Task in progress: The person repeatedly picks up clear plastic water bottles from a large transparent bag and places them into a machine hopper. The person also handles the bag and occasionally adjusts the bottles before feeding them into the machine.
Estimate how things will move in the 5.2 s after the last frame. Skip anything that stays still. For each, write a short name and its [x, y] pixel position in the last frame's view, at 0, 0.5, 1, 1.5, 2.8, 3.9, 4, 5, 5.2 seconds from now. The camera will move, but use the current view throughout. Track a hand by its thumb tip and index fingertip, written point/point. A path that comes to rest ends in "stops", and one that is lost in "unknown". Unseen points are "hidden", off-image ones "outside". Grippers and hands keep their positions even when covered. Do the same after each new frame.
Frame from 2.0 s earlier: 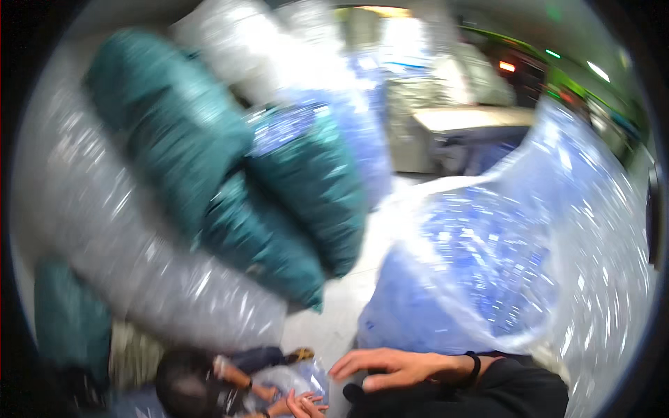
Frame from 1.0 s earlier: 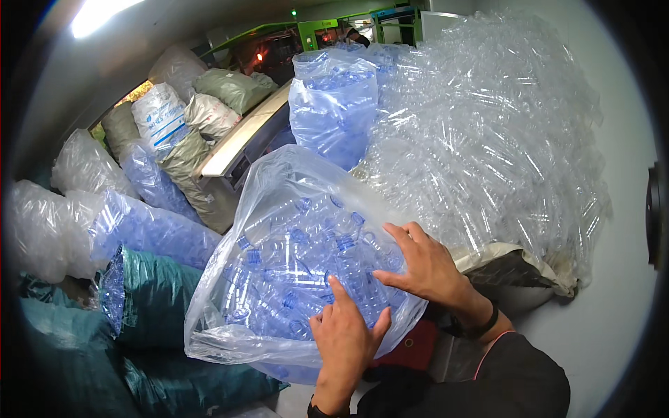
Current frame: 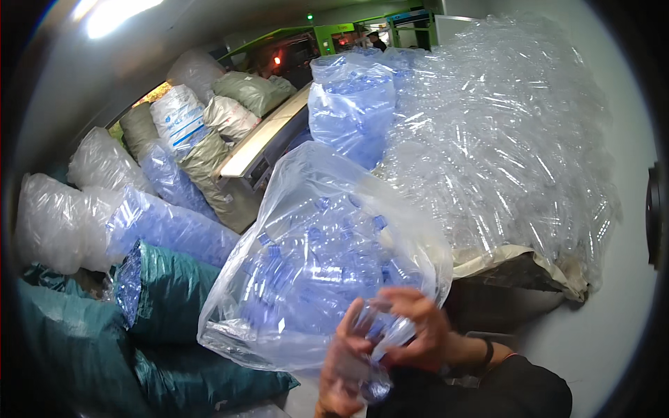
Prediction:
clear blue-tinted plastic bottle: [364, 322] outside outside hidden hidden hidden hidden hidden hidden
clear blue-tinted plastic bottle: [391, 340] outside outside outside hidden hidden hidden hidden hidden
clear blue-tinted plastic bottle: hidden hidden hidden hidden hidden hidden hidden [363, 355] [324, 360]
left hand: [358, 371]/[348, 318] outside outside outside outside [311, 417]/[295, 412] [309, 406]/[304, 399] [358, 358]/[336, 319] [330, 366]/[306, 336]
right hand: [385, 348]/[396, 307] [358, 411]/[351, 413] outside outside outside [377, 369]/[374, 372] [375, 317]/[365, 307] [411, 368]/[393, 349] [367, 264]/[356, 234]

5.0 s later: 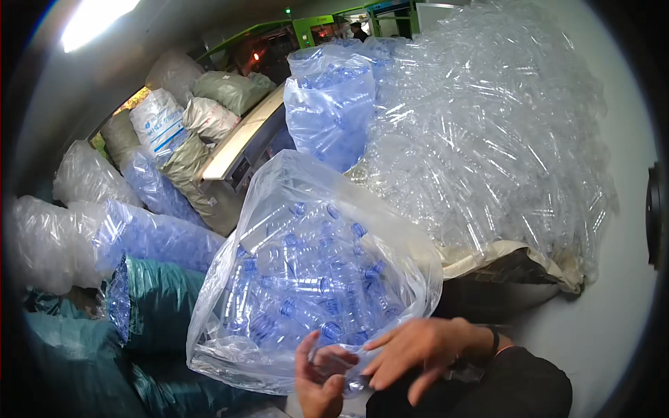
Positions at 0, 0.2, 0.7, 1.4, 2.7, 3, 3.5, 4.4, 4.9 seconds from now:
clear blue-tinted plastic bottle: [345, 378] [307, 381] outside outside hidden hidden hidden hidden hidden
left hand: [341, 379]/[318, 335] [315, 385]/[290, 353] outside/[303, 411] outside outside outside outside outside outside
right hand: [398, 387]/[377, 371] [348, 275]/[335, 245] [308, 351]/[289, 303] outside outside outside outside [311, 236]/[293, 216] [336, 285]/[306, 227]

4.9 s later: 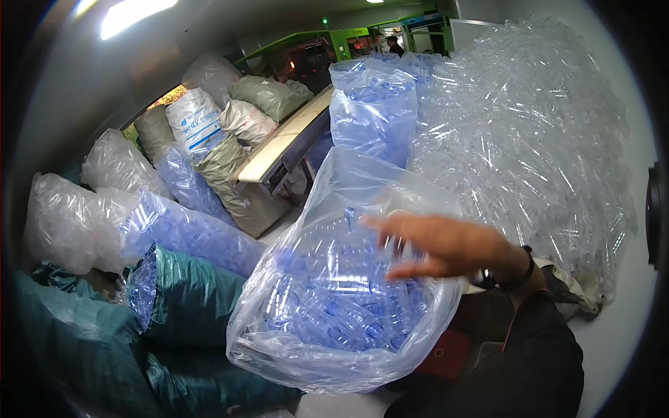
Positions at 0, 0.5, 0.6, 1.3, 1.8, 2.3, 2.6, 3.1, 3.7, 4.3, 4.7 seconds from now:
large transparent bag of blue-tinted bottles: [343, 287] [337, 287] [336, 287] [340, 297] [340, 297] [340, 290] [340, 295] [353, 294] [346, 293] [340, 292] [331, 296]
left hand: outside outside/[314, 411] outside/[316, 414] outside/[335, 414] outside/[347, 408] outside/[336, 414] outside/[330, 412] outside/[329, 411] outside outside outside
right hand: [395, 284]/[371, 230] [343, 272]/[331, 265] [334, 246]/[322, 231] [401, 320]/[372, 282] [326, 325]/[293, 321] [207, 185]/[197, 174] [216, 261]/[229, 239] [252, 364]/[260, 349] [300, 251]/[292, 230] [246, 269]/[239, 234] [249, 317]/[251, 311]

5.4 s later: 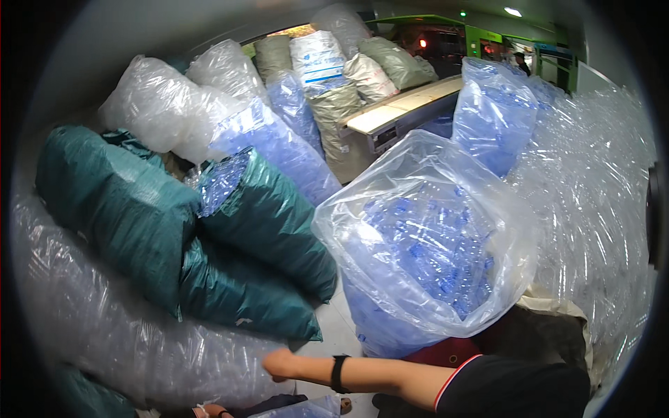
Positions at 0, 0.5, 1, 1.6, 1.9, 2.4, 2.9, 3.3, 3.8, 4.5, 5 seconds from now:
large transparent bag of blue-tinted bottles: [423, 246] [423, 246] [423, 246] [423, 246] [423, 246] [423, 246] [423, 246] [423, 246] [423, 246] [395, 255] [402, 256]
left hand: outside/[306, 414] outside outside outside outside outside unknown
right hand: [276, 373]/[277, 372] [391, 374]/[393, 376] [383, 365]/[382, 367] [386, 363]/[387, 364] [384, 363]/[384, 365] [389, 364]/[388, 365] [393, 361]/[392, 363] [389, 366]/[386, 367] [400, 411]/[382, 412] [464, 222]/[474, 212] [476, 229]/[468, 208]

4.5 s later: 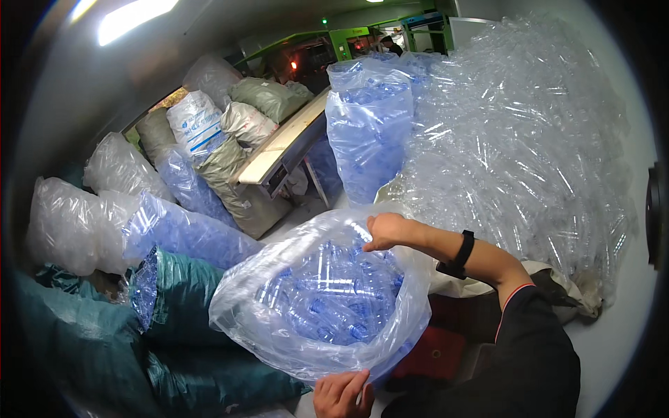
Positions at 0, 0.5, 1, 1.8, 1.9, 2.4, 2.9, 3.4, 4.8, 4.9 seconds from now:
left hand: [369, 385]/[365, 372] [356, 400]/[347, 387] [356, 412]/[345, 400] outside outside outside outside outside unknown
right hand: [366, 250]/[374, 232] [371, 265]/[358, 241] [340, 280]/[317, 276] outside outside outside outside outside outside outside

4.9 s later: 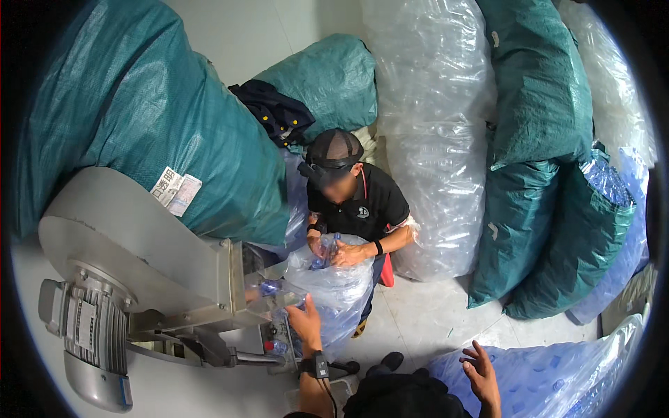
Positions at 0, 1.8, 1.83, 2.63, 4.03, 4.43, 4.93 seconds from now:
large transparent bag of blue-tinted bottles: [549, 376] [562, 400] [561, 401] [546, 402] stops
clear blue-tinted plastic bottle: hidden hidden hidden [601, 362] [547, 368] [438, 291] [297, 289]
clear blue-tinted plastic bottle: hidden hidden hidden hidden [540, 406] [440, 334] [327, 303]
left hand: [308, 297]/[290, 301] [539, 417]/[551, 412] [542, 407]/[553, 402] [576, 368]/[597, 346] [528, 397]/[549, 386] [441, 357]/[446, 328] [345, 309]/[323, 295]
right hand: [463, 365]/[475, 341] outside outside outside [535, 416]/[564, 400] [491, 375]/[500, 354] [497, 352]/[493, 336]

